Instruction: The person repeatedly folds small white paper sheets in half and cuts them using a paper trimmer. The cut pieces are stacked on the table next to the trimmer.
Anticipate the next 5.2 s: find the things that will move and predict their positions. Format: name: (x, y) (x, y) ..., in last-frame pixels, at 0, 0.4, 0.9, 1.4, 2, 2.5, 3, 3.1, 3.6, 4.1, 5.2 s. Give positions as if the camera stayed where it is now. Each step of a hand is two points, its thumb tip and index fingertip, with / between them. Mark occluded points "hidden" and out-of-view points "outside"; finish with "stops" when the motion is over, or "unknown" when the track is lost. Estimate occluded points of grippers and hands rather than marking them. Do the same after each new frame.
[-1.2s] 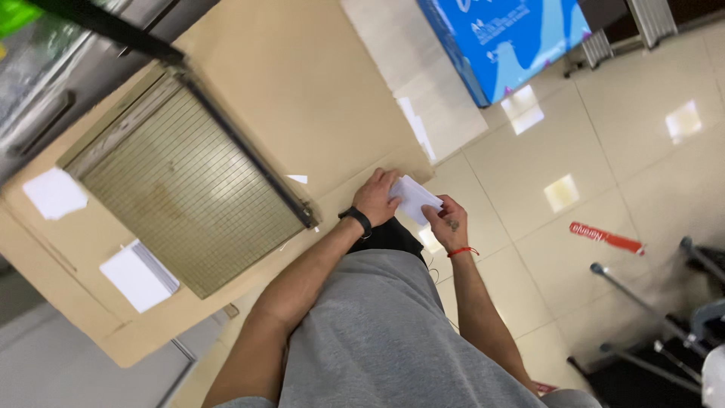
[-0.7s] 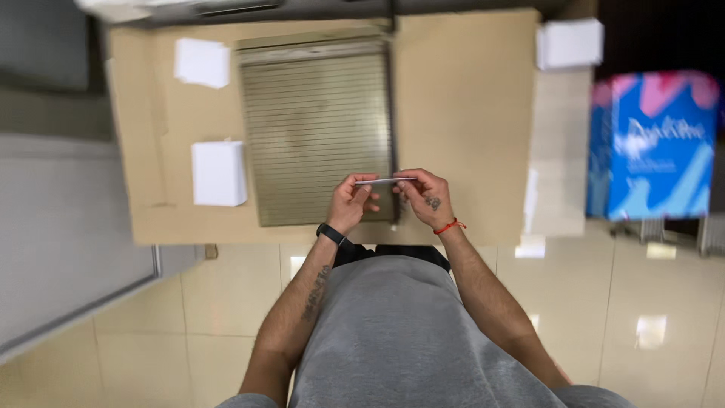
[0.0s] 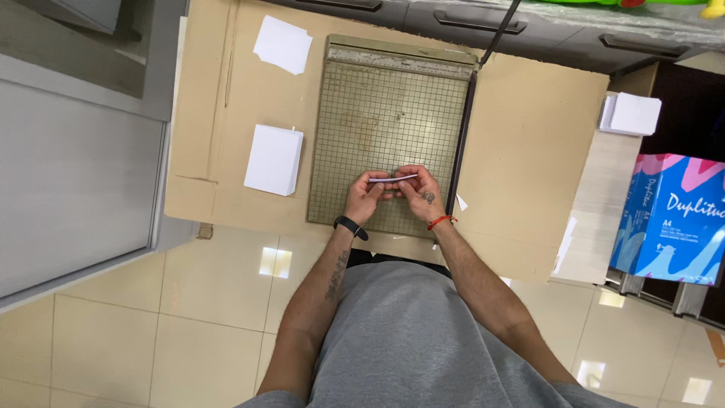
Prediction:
small folded white paper: (393, 179) (393, 180) (409, 189) (515, 226) (548, 224) stops
left hand: (381, 183)/(385, 174) (383, 183)/(387, 177) (393, 189)/(399, 184) (497, 226)/(494, 228) (533, 226)/(519, 226) (532, 225)/(520, 227) (534, 222)/(522, 219) (539, 224)/(526, 224) (382, 210)/(360, 238) (235, 200)/(233, 215) (238, 184)/(236, 178)
right hand: (401, 181)/(402, 168) (407, 181)/(402, 174) (419, 195)/(419, 187) (515, 239)/(514, 240) (552, 237)/(552, 242) (552, 235)/(555, 242) (547, 237)/(552, 241) (544, 238)/(557, 245) (389, 241)/(403, 249) (260, 191)/(265, 177) (274, 176)/(281, 179)

